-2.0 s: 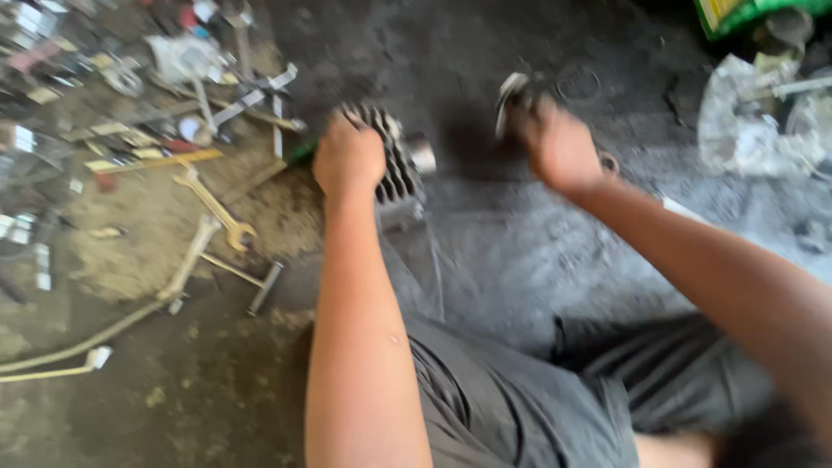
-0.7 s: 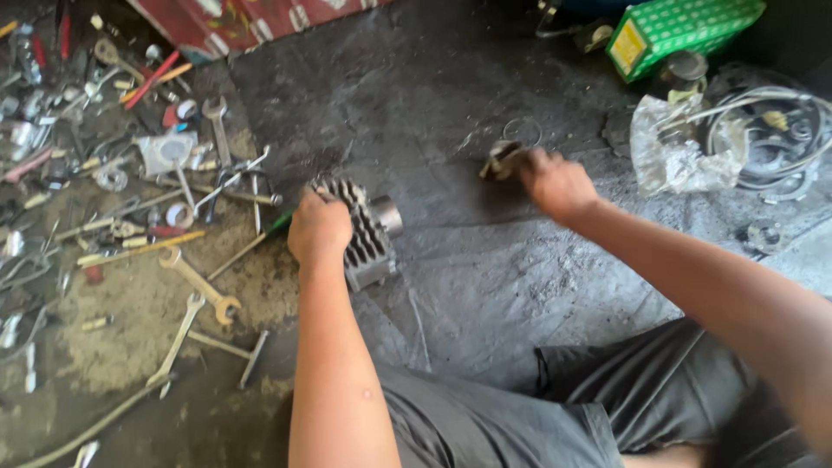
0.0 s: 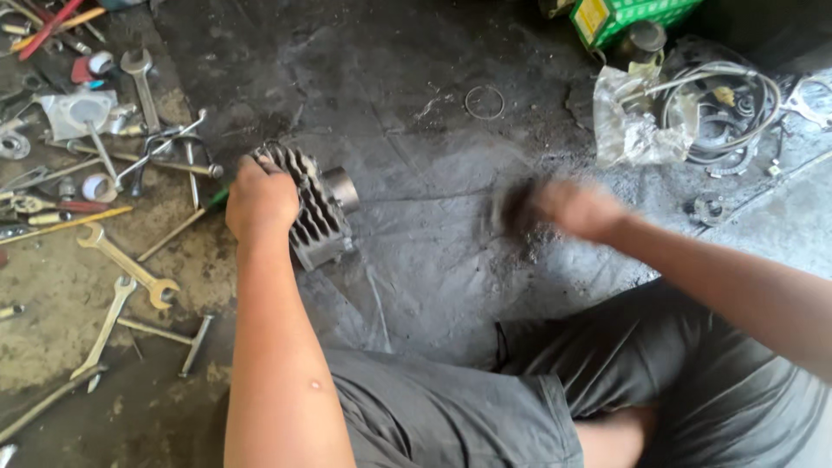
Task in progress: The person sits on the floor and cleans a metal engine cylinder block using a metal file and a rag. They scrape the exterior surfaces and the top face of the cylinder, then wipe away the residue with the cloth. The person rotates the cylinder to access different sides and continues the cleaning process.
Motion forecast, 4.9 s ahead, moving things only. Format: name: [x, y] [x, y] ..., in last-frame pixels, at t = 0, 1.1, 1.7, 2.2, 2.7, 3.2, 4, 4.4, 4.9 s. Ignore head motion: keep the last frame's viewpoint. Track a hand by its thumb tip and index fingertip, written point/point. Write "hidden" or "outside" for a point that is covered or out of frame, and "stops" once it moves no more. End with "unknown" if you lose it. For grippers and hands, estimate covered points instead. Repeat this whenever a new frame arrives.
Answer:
dark greasy rag: [520, 208] [552, 217] [447, 304] stops
flat metal file: hidden hidden [594, 201] [553, 262] [588, 153] [579, 204] [560, 227] [534, 270] [533, 271]
left hand: [263, 162]/[258, 171] [264, 156]/[259, 168] [265, 146]/[261, 159] [264, 146]/[249, 156] [254, 146]/[238, 156] [258, 146]/[243, 154] [260, 145]/[248, 156] [260, 139]/[245, 149] [258, 138]/[245, 150]
right hand: [545, 213]/[529, 200] [582, 188]/[574, 172] [606, 215]/[611, 192] [564, 278]/[567, 258] [575, 181]/[586, 183] [579, 218]/[564, 215] [561, 237]/[561, 236] [551, 256]/[548, 254] [550, 257]/[544, 253]

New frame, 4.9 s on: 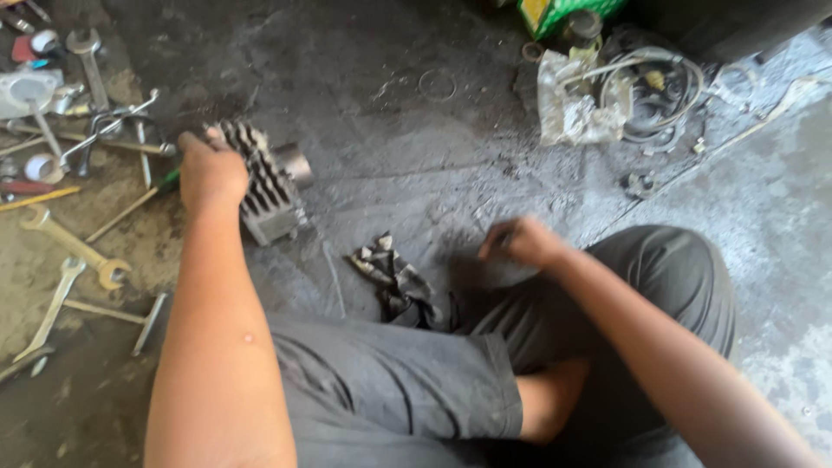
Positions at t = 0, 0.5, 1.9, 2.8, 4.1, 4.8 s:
dark greasy rag: [397, 281] [397, 281] [397, 281] [397, 281] [493, 152] [447, 225]
flat metal file: [481, 257] [485, 261] [477, 257] [493, 219] [526, 226] [526, 226]
right hand: [496, 244]/[491, 240] [493, 251]/[492, 249] [529, 205]/[518, 207] [510, 220]/[501, 210] [490, 181]/[486, 176] [467, 212]/[465, 198]

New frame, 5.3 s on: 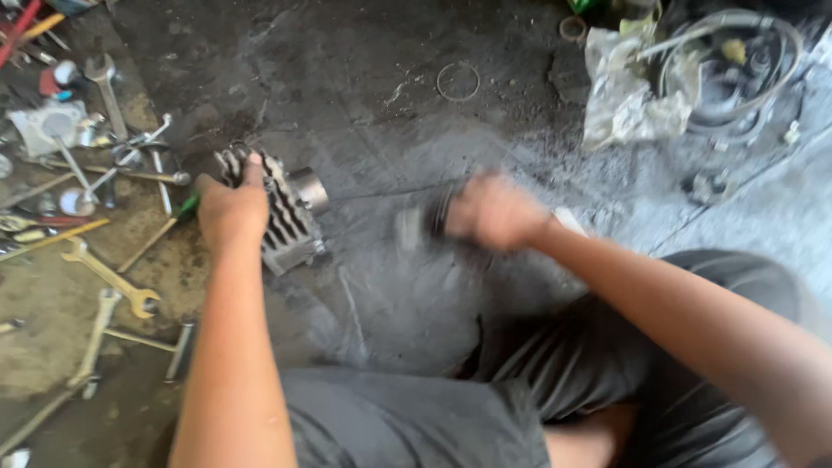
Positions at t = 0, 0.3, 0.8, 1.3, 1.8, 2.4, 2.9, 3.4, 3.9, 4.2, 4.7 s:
finned metal engine cylinder block: [281, 211] [284, 208] [285, 204] [336, 191] [433, 218] [433, 227] [432, 220] [436, 227] stops
dark greasy rag: [426, 224] [443, 186] [621, 47] [645, 165] [504, 339] stops
flat metal file: [572, 225] [572, 225] [572, 225] [572, 225] [572, 225] [536, 195] [476, 274] [508, 219] [492, 295] [515, 266] [516, 203]
left hand: [259, 155]/[213, 175] [258, 152]/[213, 162] [248, 152]/[236, 171] [301, 155]/[262, 145] [422, 158]/[384, 128] [427, 164]/[388, 135] stops
right hand: [466, 224]/[465, 213] [466, 251]/[458, 242] [621, 76]/[633, 37] [624, 140]/[639, 128] [558, 236]/[537, 198] [564, 232]/[560, 210] [480, 280]/[513, 284] [522, 228]/[535, 257] [484, 292]/[521, 287] [517, 272]/[548, 278] [518, 211]/[547, 242]

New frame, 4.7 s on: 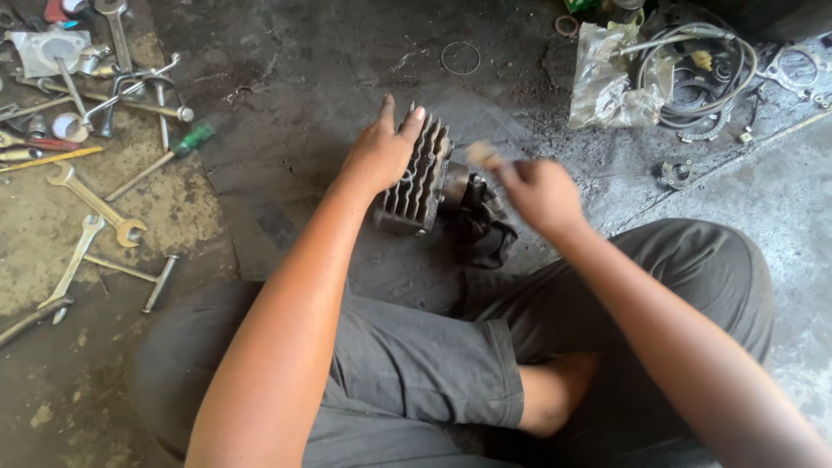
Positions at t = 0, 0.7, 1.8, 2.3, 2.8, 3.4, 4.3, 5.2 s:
finned metal engine cylinder block: [419, 174] [418, 176] [421, 175] [444, 186] [433, 190] [426, 161] [454, 157] [461, 177]
flat metal file: [489, 159] [470, 195] [469, 203] [506, 129] [481, 159] [491, 138] [505, 136] [496, 162]
left hand: [419, 112]/[381, 96] [420, 117]/[383, 103] [422, 112]/[383, 97] [383, 101]/[360, 112] [395, 135]/[371, 160] [367, 88]/[355, 151] [396, 94]/[402, 124] [442, 120]/[420, 146]
right hand: [490, 163]/[512, 199] [478, 201]/[499, 221] [465, 204]/[490, 211] [515, 131]/[526, 161] [476, 175]/[493, 194] [487, 159]/[485, 178] [508, 153]/[516, 149] [495, 172]/[495, 173]

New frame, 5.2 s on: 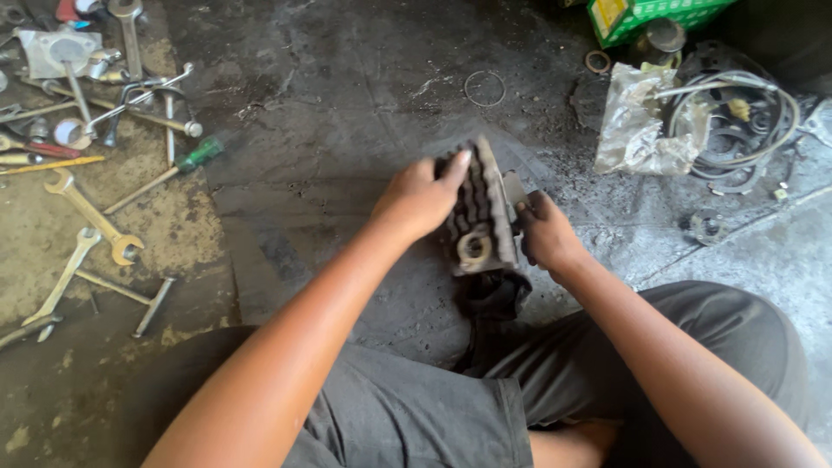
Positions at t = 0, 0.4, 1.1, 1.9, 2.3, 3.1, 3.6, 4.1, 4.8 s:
finned metal engine cylinder block: [478, 208] [459, 226] [465, 224] [465, 224] [479, 229] [488, 214] [488, 214] [486, 219] [490, 223]
flat metal file: [517, 195] [541, 171] [574, 142] [568, 172] [553, 200] [547, 198] [544, 194] [574, 186] [564, 239]
left hand: [465, 153]/[437, 175] [447, 145]/[425, 133] [367, 131]/[368, 120] [414, 205]/[408, 199] [421, 202]/[418, 197] [426, 186]/[417, 173] [428, 192]/[420, 180] [427, 195]/[419, 180] [511, 220]/[501, 159]
right hand: [516, 206]/[515, 205] [542, 177]/[533, 182] [586, 162]/[582, 164] [579, 195]/[584, 183] [547, 206]/[553, 199] [558, 214]/[559, 211] [555, 212]/[557, 209] [581, 203]/[585, 203] [596, 259]/[565, 242]

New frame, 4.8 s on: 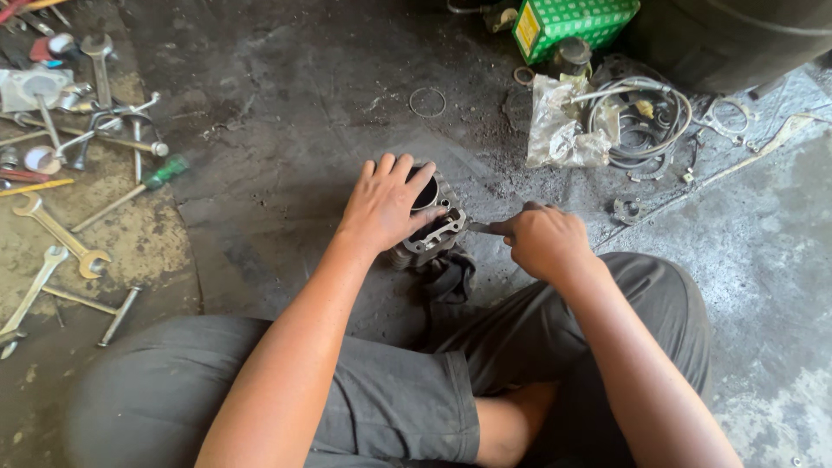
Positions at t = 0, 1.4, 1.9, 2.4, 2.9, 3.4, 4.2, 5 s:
flat metal file: [489, 227] [481, 222] [483, 224] [486, 212] [480, 207] [482, 206] [479, 209] [491, 231]
left hand: [441, 212]/[430, 165] [441, 216]/[431, 172] [444, 213]/[433, 169] [372, 184]/[371, 184] [364, 190]/[364, 186] [364, 192]/[361, 194] [381, 199]/[378, 189] [376, 211]/[355, 220]
right hand: [514, 241]/[491, 231] [513, 235]/[504, 228] [517, 233]/[506, 226] [494, 211]/[487, 199] [474, 207]/[473, 197] [471, 206]/[472, 198] [467, 206]/[470, 199] [427, 258]/[425, 238]

